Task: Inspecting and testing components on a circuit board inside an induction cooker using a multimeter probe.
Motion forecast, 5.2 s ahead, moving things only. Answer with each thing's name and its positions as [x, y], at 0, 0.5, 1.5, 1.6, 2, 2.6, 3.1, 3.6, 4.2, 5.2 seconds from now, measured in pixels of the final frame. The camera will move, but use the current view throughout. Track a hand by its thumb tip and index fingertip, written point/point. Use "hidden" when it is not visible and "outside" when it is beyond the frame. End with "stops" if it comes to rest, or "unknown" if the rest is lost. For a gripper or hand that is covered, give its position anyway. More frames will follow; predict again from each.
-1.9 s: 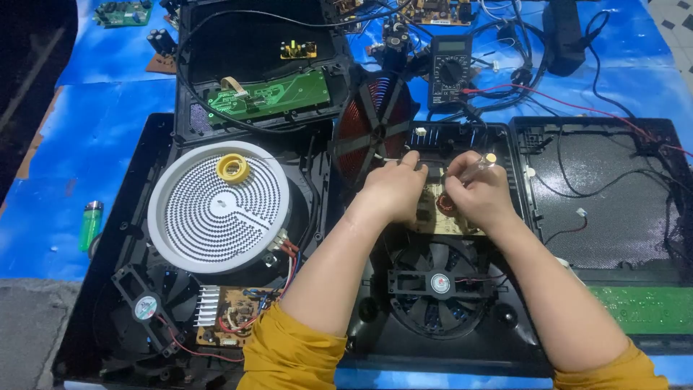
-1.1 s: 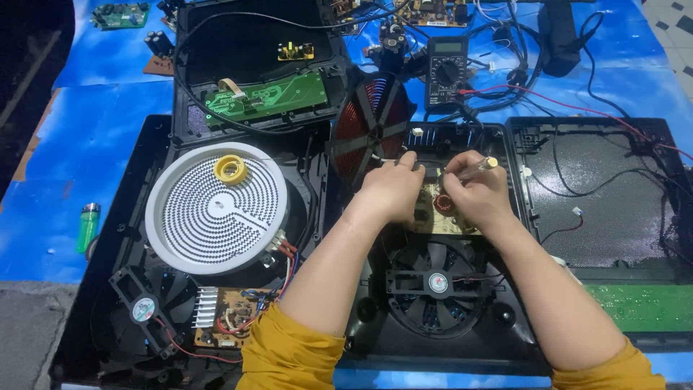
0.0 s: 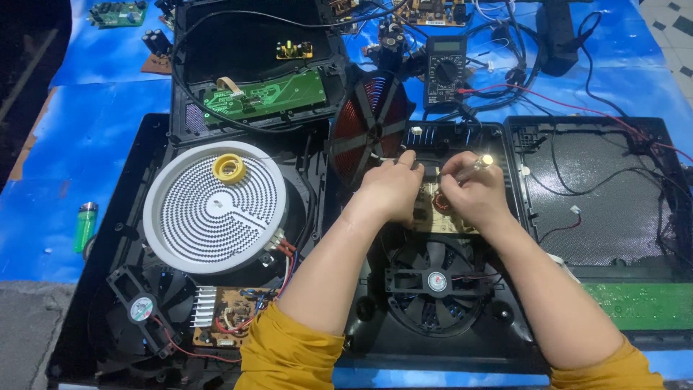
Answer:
clear tester screwdriver with yellow cap: [470, 170] [472, 169] [467, 172] [466, 172] [466, 170] [463, 173] [458, 181] [460, 185] [456, 192] [462, 208]
right hand: [445, 176]/[442, 171] [448, 175]/[445, 171] [444, 177]/[441, 173] [441, 181]/[439, 176] [441, 173]/[439, 168] [439, 175]/[437, 169] [434, 184]/[432, 181] [433, 187]/[431, 185] [436, 193]/[429, 195] [438, 215]/[434, 209]

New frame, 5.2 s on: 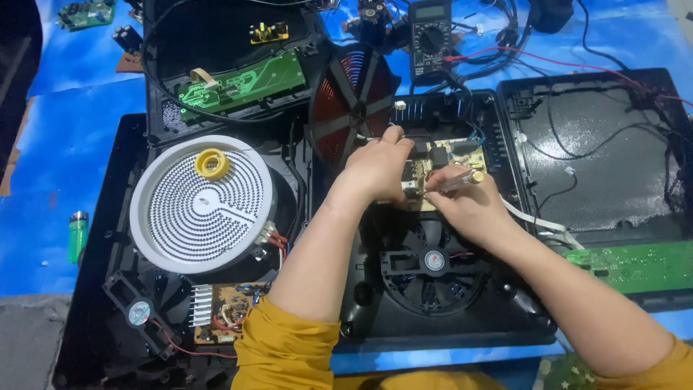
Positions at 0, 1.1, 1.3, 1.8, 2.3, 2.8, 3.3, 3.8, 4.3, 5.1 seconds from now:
clear tester screwdriver with yellow cap: [456, 182] [455, 190] [478, 181] [455, 187] [520, 170] [505, 191] [498, 192] [500, 193] [499, 189] [508, 203]
right hand: [432, 192]/[427, 186] [431, 192]/[426, 193] [440, 187]/[441, 185] [432, 191]/[426, 189] [468, 182]/[473, 178] [459, 192]/[464, 185] [460, 190]/[462, 186] [465, 191]/[463, 190] [464, 188]/[461, 184] [471, 204]/[467, 201]

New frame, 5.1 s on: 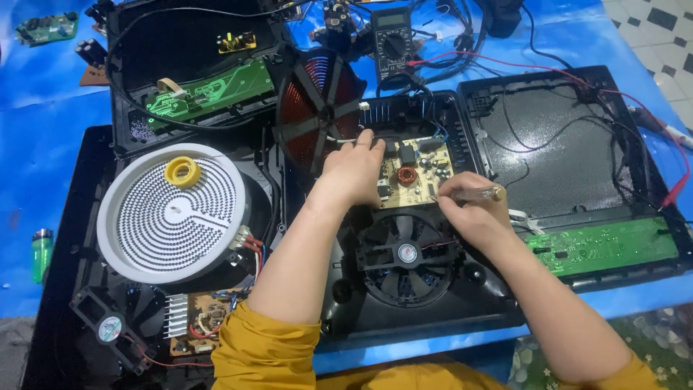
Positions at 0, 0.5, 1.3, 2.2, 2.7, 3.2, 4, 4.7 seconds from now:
clear tester screwdriver with yellow cap: [473, 194] [475, 195] [467, 195] [480, 189] [475, 188] [468, 195] [475, 188] [463, 179]
right hand: [440, 197]/[436, 194] [440, 194]/[436, 194] [428, 198]/[429, 197] [435, 187]/[439, 186] [438, 188]/[436, 187] [437, 197]/[436, 196] [440, 189]/[441, 191] [438, 181]/[438, 180]

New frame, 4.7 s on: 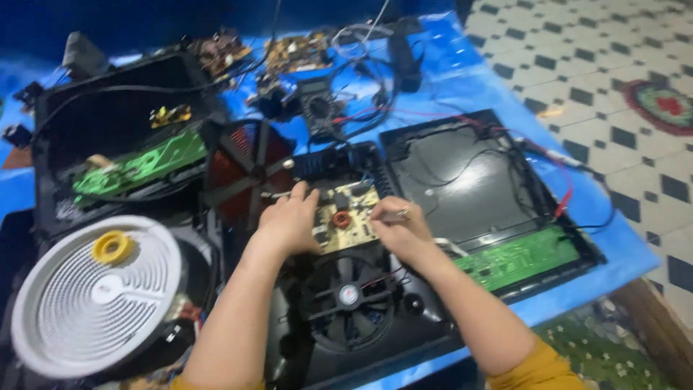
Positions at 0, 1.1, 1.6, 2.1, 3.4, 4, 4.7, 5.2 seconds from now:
clear tester screwdriver with yellow cap: [391, 217] [388, 212] [394, 193] [397, 202] [386, 199] [386, 187] stops
left hand: [319, 255]/[313, 193] [321, 254]/[315, 193] [312, 238]/[314, 192] [312, 227]/[314, 193] [310, 240]/[315, 194] [313, 228]/[314, 194] [309, 234]/[315, 194] [311, 235]/[316, 194]
right hand: [371, 221]/[370, 220] [373, 216]/[367, 217] [371, 201]/[369, 198] [374, 208]/[371, 205] [368, 206]/[364, 201] [363, 202]/[361, 201] [361, 200]/[367, 195] [362, 201]/[367, 199]

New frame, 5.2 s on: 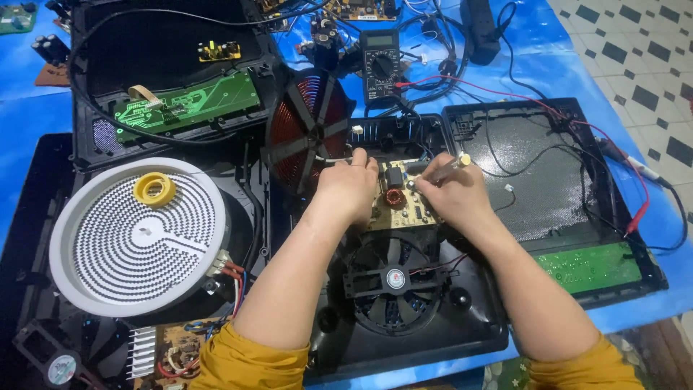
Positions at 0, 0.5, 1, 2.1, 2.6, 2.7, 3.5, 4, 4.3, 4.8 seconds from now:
clear tester screwdriver with yellow cap: [445, 170] [448, 170] [443, 168] [447, 157] [447, 148] [447, 148] [451, 147] [451, 150] [457, 148] [450, 152]
right hand: [420, 181]/[426, 180] [425, 177]/[429, 177] [421, 177]/[428, 178] [424, 177]/[424, 172] [420, 176]/[420, 168] [419, 175]/[420, 167] [427, 159]/[432, 158] [428, 165]/[433, 163] [428, 164]/[434, 162] [424, 162]/[426, 161]

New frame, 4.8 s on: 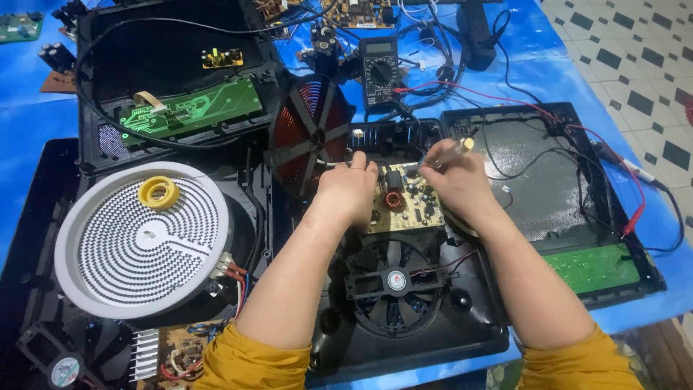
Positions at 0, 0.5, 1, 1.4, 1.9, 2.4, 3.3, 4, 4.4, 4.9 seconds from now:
clear tester screwdriver with yellow cap: [448, 155] [442, 160] [442, 153] [446, 153] [443, 153] [416, 162] [450, 163] stops
right hand: [423, 165]/[425, 164] [420, 174]/[419, 167] [418, 174]/[418, 167] [420, 170]/[420, 166] [418, 171]/[420, 166] [411, 172]/[414, 168] [420, 175]/[421, 169] stops

